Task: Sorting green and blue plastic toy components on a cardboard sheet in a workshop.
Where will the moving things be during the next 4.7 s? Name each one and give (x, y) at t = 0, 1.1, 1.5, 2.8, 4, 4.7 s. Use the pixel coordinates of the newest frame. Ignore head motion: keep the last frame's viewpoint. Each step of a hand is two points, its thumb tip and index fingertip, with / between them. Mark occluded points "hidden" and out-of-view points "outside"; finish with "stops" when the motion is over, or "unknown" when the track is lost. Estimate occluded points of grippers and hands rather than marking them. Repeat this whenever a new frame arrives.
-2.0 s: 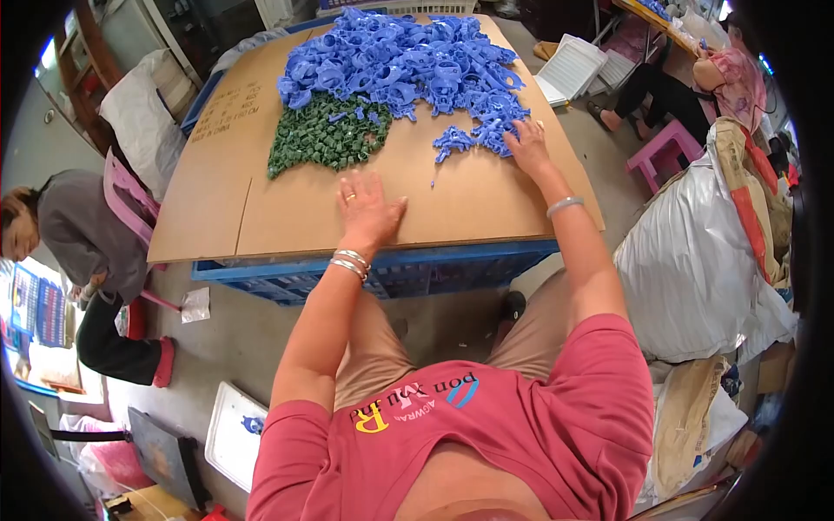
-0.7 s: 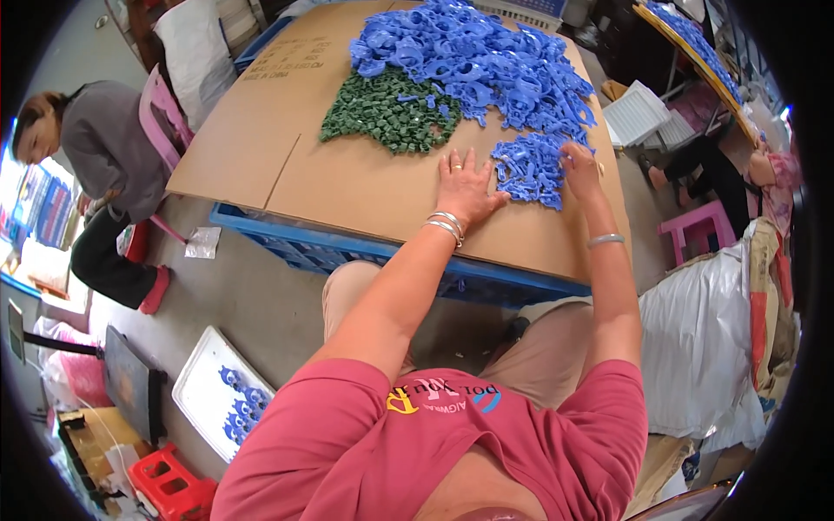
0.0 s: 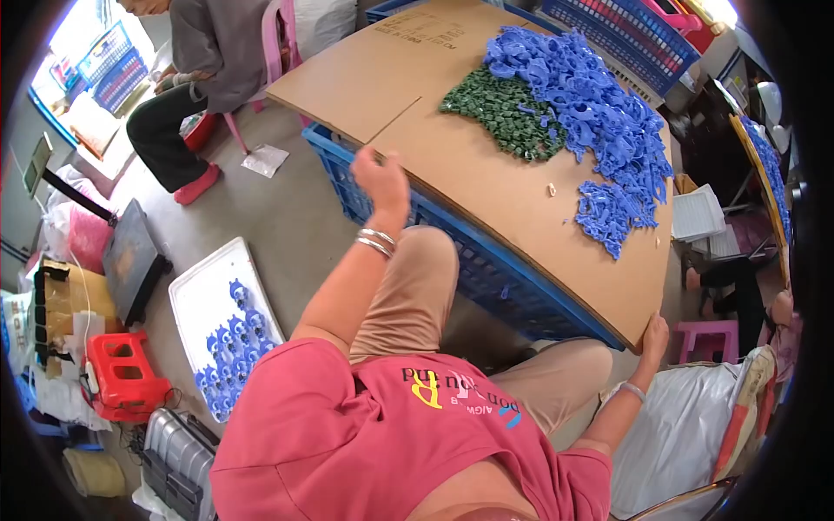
large cardboard sheet: (528, 146) (522, 135) (515, 140) (558, 154) stops
left hand: (404, 159)/(390, 150) (331, 125)/(326, 131) (326, 140)/(322, 147) (483, 131)/(466, 103) (498, 144)/(504, 127) (502, 126)/(498, 118)
right hand: (656, 311)/(653, 317) (651, 315)/(646, 319) (658, 317)/(653, 321) (573, 202)/(572, 197) (512, 137)/(518, 135) (511, 132)/(511, 129)

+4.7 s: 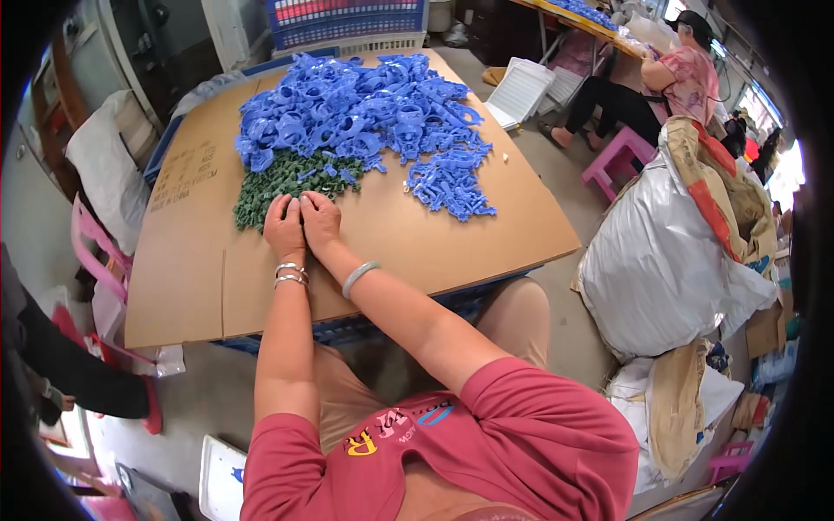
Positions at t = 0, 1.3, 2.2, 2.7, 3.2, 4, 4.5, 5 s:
handful of green plastic pieces: (300, 199) (342, 187) (351, 188) (382, 160) (487, 132) (496, 153) (425, 168) (374, 198)
left hand: (296, 200)/(289, 194) (350, 162)/(342, 171) (314, 226)/(281, 214) (344, 223)/(329, 195) (337, 221)/(328, 218) (337, 224)/(329, 219) (331, 223)/(319, 224) (329, 221)/(319, 222)
right hand: (307, 197)/(307, 193) (351, 172)/(336, 172) (377, 167)/(353, 168) (413, 140)/(391, 142) (516, 125)/(496, 120) (524, 143)/(505, 139) (452, 149)/(430, 152) (394, 169)/(375, 175)

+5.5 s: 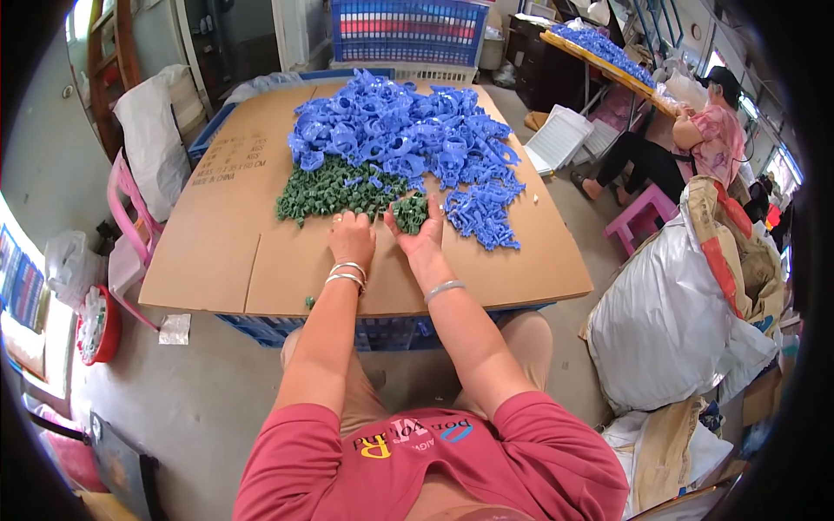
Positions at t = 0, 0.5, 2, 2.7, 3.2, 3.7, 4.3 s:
left hand: (369, 228)/(363, 225) (355, 199)/(350, 197) (388, 224)/(382, 211) (390, 225)/(381, 203) (398, 241)/(396, 222) (388, 240)/(386, 237) (375, 237)/(374, 235)
right hand: (434, 194)/(416, 196) (431, 191)/(415, 193) (651, 192)/(667, 192) (720, 283)/(726, 285) (709, 280)/(707, 283) (725, 289)/(733, 291) (667, 324)/(670, 314)

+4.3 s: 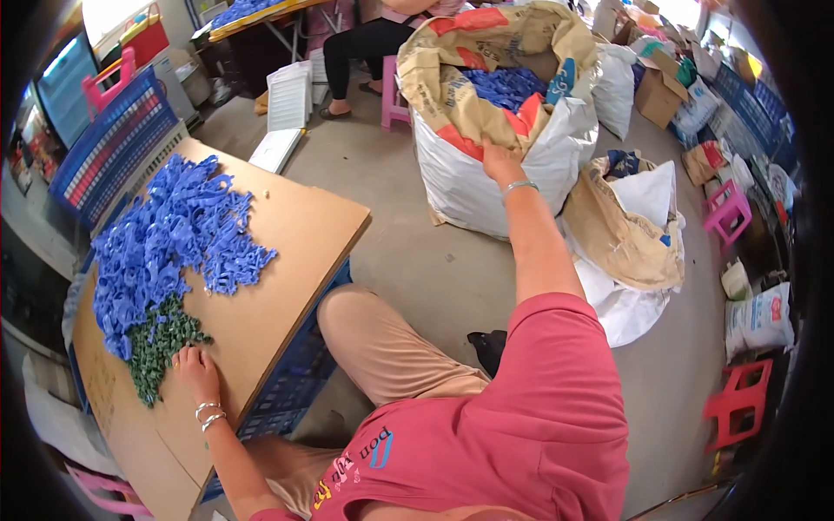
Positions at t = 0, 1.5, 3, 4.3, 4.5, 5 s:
small white sack with brown paper rim: (625, 241) (622, 251) (608, 252) stops
left hand: (200, 356)/(198, 355) (186, 355)/(183, 352) (183, 350)/(176, 352) (178, 353)/(170, 353) (180, 356)/(170, 352) (208, 356)/(175, 346)
right hand: (491, 151)/(486, 141) (587, 251)/(587, 249) (566, 252)/(568, 228) (223, 346)/(205, 311) (192, 346)/(175, 310) (189, 346)/(181, 334)

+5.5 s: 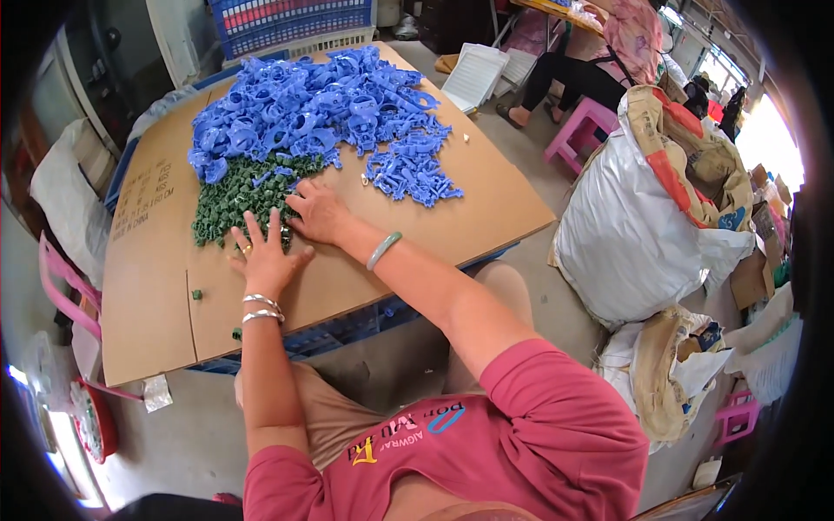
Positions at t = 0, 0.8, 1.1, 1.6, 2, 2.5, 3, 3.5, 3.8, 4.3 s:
handful of blue plastic shells: hidden hidden hidden hidden hidden (349, 100) (344, 57) (315, 186) (413, 172) (691, 111)
left hand: (309, 256)/(274, 211) (280, 232)/(274, 222) (279, 228)/(272, 210) (298, 224)/(274, 206) (304, 224)/(280, 204) (321, 239)/(300, 205) (314, 236)/(300, 213) (274, 213)/(264, 195) (267, 215)/(260, 196) (251, 225)/(248, 207)
right hand: (291, 222)/(294, 205) (293, 212)/(297, 205) (281, 215)/(284, 195) (338, 132)/(327, 101) (348, 119)/(332, 88) (349, 109)/(344, 92) (351, 78)/(356, 69) (341, 197)/(340, 179) (438, 188)/(440, 169) (693, 145)/(697, 136)

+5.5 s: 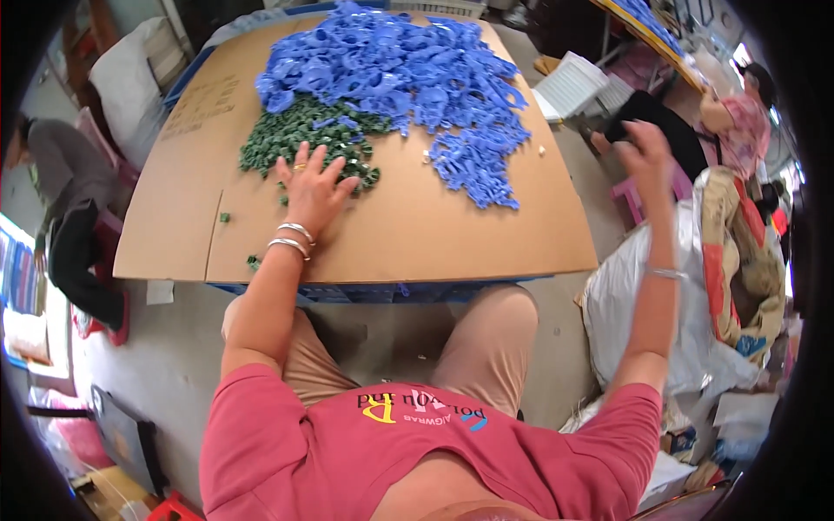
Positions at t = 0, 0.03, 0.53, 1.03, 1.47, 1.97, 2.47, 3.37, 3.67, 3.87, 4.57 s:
handful of blue plastic shells: hidden hidden (383, 83) (402, 60) (499, 59) (766, 235) hidden hidden hidden hidden hidden
handful of blue plastic shells: hidden hidden hidden hidden hidden hidden hidden (455, 62) (457, 42) (452, 24) (792, 224)
left hand: (356, 178)/(344, 161) (357, 179)/(344, 161) (355, 169)/(343, 155) (347, 164)/(337, 150) (353, 161)/(345, 147) (332, 154)/(326, 141) (341, 154)/(332, 142) (329, 151)/(322, 138) (327, 152)/(321, 139) (323, 152)/(317, 139) (299, 154)/(292, 144)
right hand: (632, 151)/(637, 131) (591, 141)/(594, 116) (407, 82)/(360, 79) (413, 70)/(401, 45) (514, 58)/(527, 49) (781, 269)/(791, 264) (602, 125)/(617, 95) (468, 76)/(446, 63) (469, 58)/(451, 41) (459, 31)/(461, 15) unknown

